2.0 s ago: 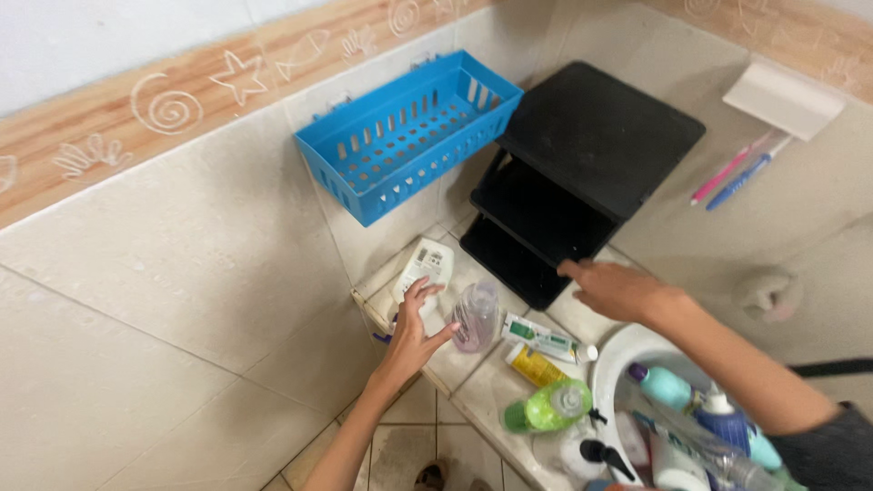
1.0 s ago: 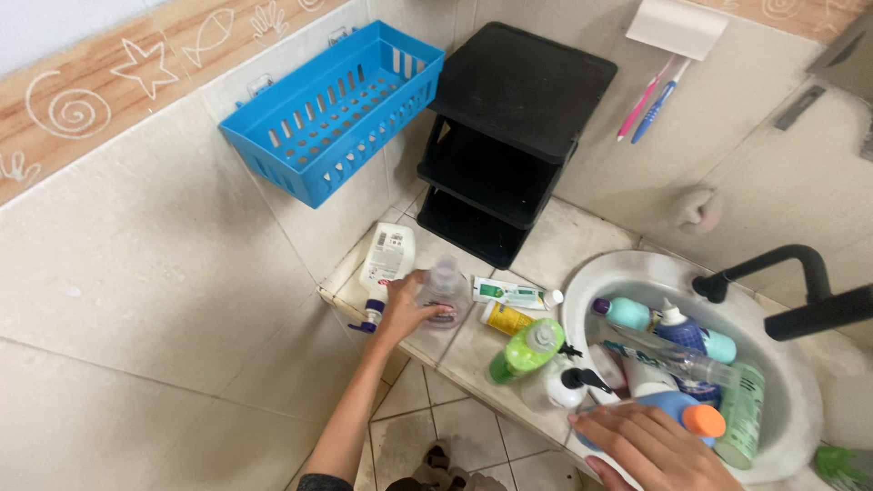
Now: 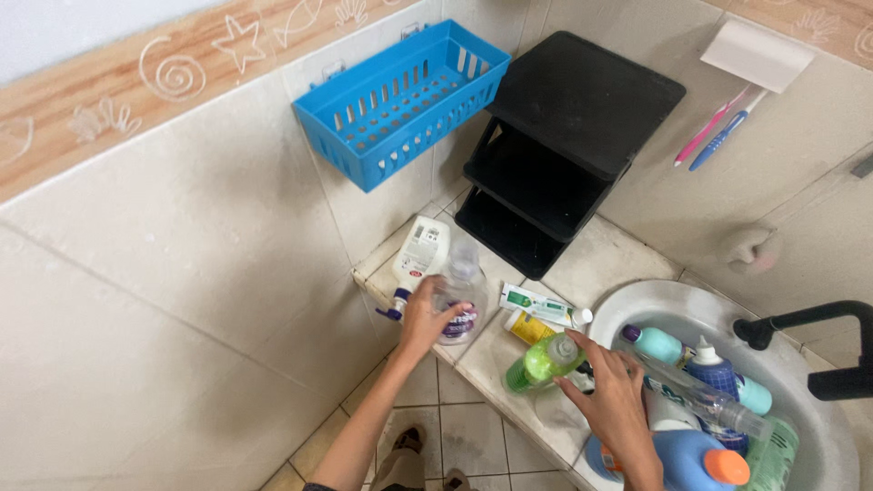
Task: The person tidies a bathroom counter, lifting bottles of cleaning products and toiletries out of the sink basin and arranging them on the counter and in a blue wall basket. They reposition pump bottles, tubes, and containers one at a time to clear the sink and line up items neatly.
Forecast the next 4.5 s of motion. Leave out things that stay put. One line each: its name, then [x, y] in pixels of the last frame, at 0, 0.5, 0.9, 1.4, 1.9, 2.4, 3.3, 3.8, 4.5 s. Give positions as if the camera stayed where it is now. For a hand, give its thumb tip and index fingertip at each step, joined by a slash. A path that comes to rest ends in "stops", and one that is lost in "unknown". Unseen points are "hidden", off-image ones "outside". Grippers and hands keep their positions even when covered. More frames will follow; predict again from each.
clear Rinso bottle with purple label: [460, 297] [481, 300] [485, 303] [469, 292] stops
green Ekonomi dish soap bottle: [546, 363] [546, 365] [543, 369] [515, 299] [485, 46] outside [366, 59] [375, 61] [363, 89]
left hand: [469, 308]/[443, 283] [482, 317]/[473, 283] [484, 323]/[472, 282] [493, 351]/[499, 292] [424, 175]/[392, 94] [366, 88]/[328, 31] [362, 127]/[318, 67] [367, 135]/[325, 79] [362, 124]/[287, 68]
right hand: [558, 383]/[573, 334] [570, 401]/[588, 331] [559, 403]/[572, 348] [550, 309]/[606, 241] [460, 170]/[495, 101] [396, 79]/outside [398, 127]/[410, 71] [410, 132]/[424, 71] [481, 139]/[512, 39]

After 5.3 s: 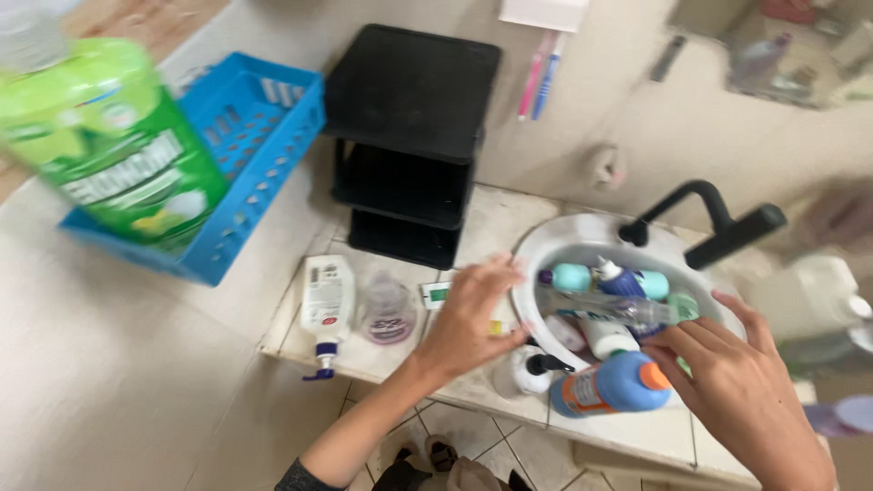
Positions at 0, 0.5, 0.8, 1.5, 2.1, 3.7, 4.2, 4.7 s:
blue Vixal bottle with orange cap: [614, 386] [619, 392] [629, 396] [666, 417] stops
dark blue Porstex bottle: [623, 288] [623, 288] [623, 288] [623, 288] [623, 288] [650, 303] [640, 304] [629, 306]
left hand: [531, 328]/[522, 279] [563, 373]/[561, 315] [537, 390]/[533, 333] [540, 417]/[536, 344] [603, 406]/[602, 396] [585, 358]/[585, 346] unknown
right hand: [653, 362]/[661, 346] [624, 419]/[643, 356] [649, 427]/[666, 368] [714, 457]/[747, 393] [656, 353]/[658, 336] [642, 324]/[648, 291] [615, 308]/[648, 287] [605, 309]/[634, 285]

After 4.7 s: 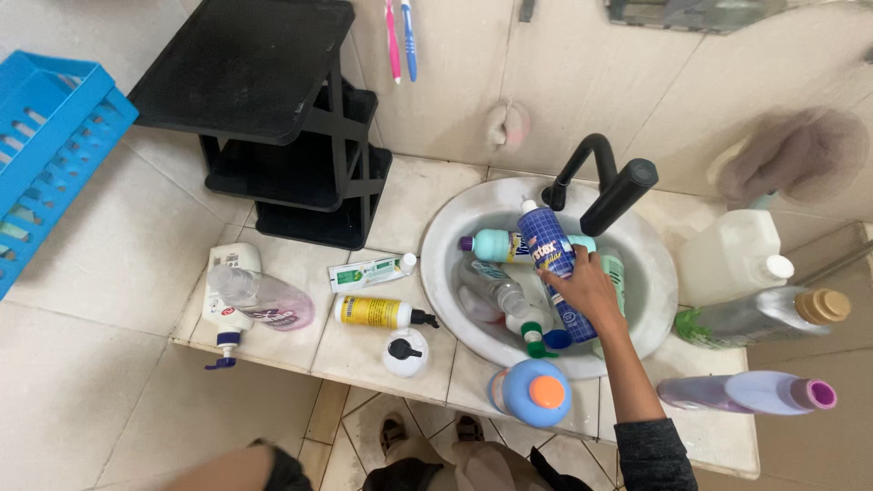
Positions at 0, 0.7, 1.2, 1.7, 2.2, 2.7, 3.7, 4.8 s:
clear Rinso bottle with teal label: [491, 284] [490, 302] [484, 255] [477, 223] [457, 210] [429, 206] outside outside
dark blue Porstex bottle: [557, 270] [558, 269] [560, 260] [553, 265] [544, 254] stops
left hand: outside [471, 319]/[515, 300] [489, 252]/[497, 228] [459, 165]/[477, 157] [448, 151]/[447, 135] [367, 112]/[404, 90] [49, 250]/outside outside
right hand: [539, 274]/[575, 246] [541, 288]/[567, 250] [546, 279]/[577, 242] [542, 284]/[571, 250] [529, 281]/[549, 227] [449, 231]/[455, 180] outside [66, 87]/[13, 20]

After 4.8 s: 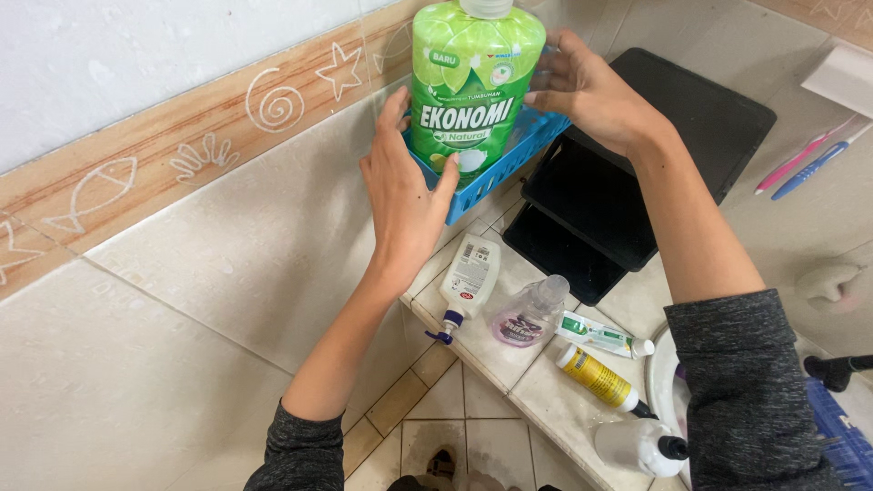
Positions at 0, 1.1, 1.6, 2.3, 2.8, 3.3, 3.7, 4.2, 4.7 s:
clear Rinso bottle with purple label: [529, 314] [529, 314] [577, 301] [647, 247] [687, 29] [552, 46] [551, 51] [548, 89] [548, 89]
clear Rinso bottle with teal label: [543, 75] [565, 95] stops
left hand: [453, 159]/[398, 89] [516, 338]/[515, 253] [567, 315]/[557, 260] [637, 259]/[611, 188] [554, 200]/[509, 136] [492, 155]/[404, 94] [487, 163]/[411, 99] [488, 166]/[394, 120] [668, 263]/[633, 191]
right hand: [531, 101]/[530, 38] [679, 415]/[643, 380] [681, 369]/[698, 300] [633, 295]/[642, 247] [688, 35]/outside [553, 42]/outside [557, 78]/[566, 30] [598, 108]/[627, 17] outside

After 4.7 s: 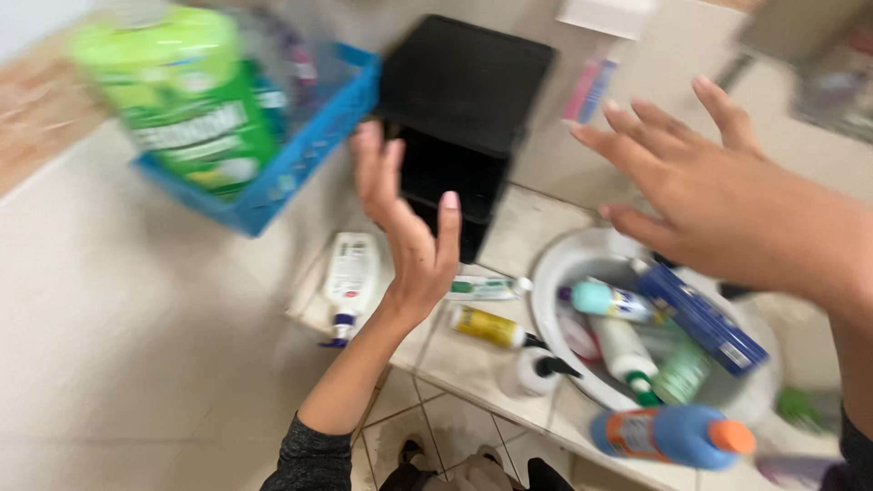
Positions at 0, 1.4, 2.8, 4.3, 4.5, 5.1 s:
blue Vixal bottle with orange cap: [671, 435] [642, 349] [544, 208] stops
white bottle with black pump: [532, 371] [457, 344] [419, 292] stops
left hand: [455, 197]/[392, 142] [470, 372]/[446, 317] [479, 339]/[489, 318] [487, 341]/[467, 305] [492, 352]/[449, 307] [582, 383]/[601, 349]
right hand: [614, 213]/[594, 124] [654, 337]/[670, 321] [599, 237]/[606, 204] [516, 401]/[523, 367] [539, 413]/[543, 384] [628, 408]/[629, 368]

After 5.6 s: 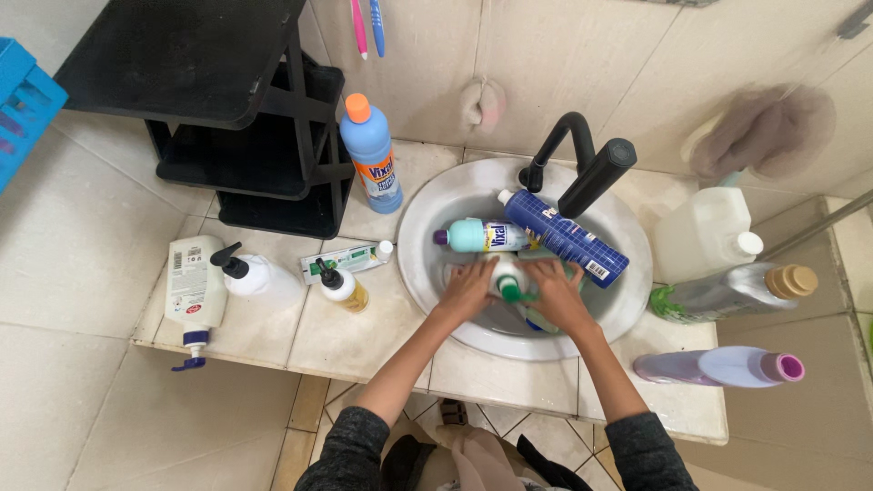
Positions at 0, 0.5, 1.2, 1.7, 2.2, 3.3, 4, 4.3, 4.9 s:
dark blue Porstex bottle: [563, 237] [563, 237] [563, 237] [563, 237] [563, 237] [508, 272] [639, 370] [648, 397] [655, 389]
white bottle with green pump: [507, 282] [504, 260] [507, 242] [437, 282] [387, 297] [389, 311] stops
pale green bottle: [542, 314] [542, 314] [542, 314] [542, 314] [542, 314] [542, 314] [542, 314] [554, 282] [555, 283]
left hand: [495, 301]/[496, 255] [504, 283]/[500, 226] [514, 257]/[481, 186] [440, 297]/[405, 224] [394, 324]/[351, 256] [432, 324]/[369, 312] [526, 322]/[528, 291] [522, 306]/[524, 271] [516, 300]/[515, 269]
right hand: [520, 303]/[517, 265] [511, 270]/[521, 250] [512, 261]/[524, 217] [443, 301]/[465, 253] [401, 322]/[418, 271] [526, 300]/[544, 265] [589, 376]/[610, 367] [598, 388]/[622, 383] [606, 403]/[670, 405]

